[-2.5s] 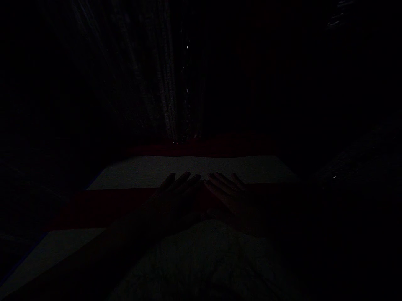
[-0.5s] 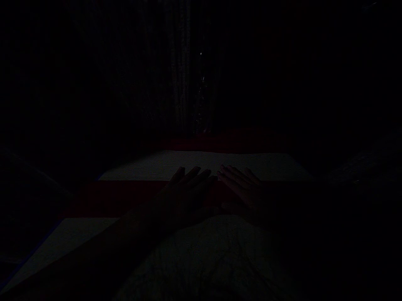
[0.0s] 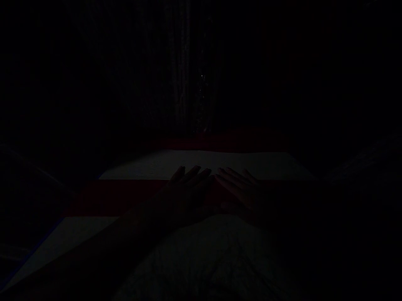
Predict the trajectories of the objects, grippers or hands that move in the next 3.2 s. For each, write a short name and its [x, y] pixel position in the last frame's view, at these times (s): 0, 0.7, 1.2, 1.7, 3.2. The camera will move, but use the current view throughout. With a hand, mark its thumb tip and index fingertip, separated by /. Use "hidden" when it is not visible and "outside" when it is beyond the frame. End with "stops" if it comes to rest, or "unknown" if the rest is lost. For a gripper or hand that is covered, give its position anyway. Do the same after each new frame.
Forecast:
left hand: [219, 212]/[215, 177] [219, 211]/[215, 177] [219, 212]/[216, 178] [218, 211]/[216, 177] [215, 202]/[218, 177]
right hand: [220, 203]/[215, 177] [218, 203]/[214, 176] [221, 203]/[217, 177] [222, 198]/[219, 174] [288, 178]/[281, 160]

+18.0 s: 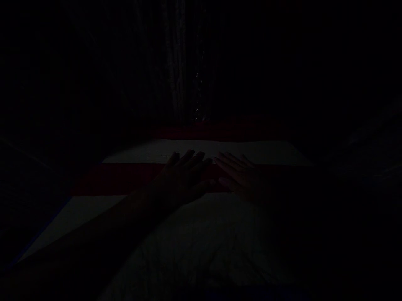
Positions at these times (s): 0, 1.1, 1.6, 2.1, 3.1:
left hand: [215, 182]/[211, 160] [219, 189]/[218, 163] [201, 165]/[204, 159] unknown
right hand: [220, 180]/[214, 161] [222, 179]/[217, 160] [232, 164]/[228, 159] [231, 159]/[229, 159] [221, 180]/[216, 161]

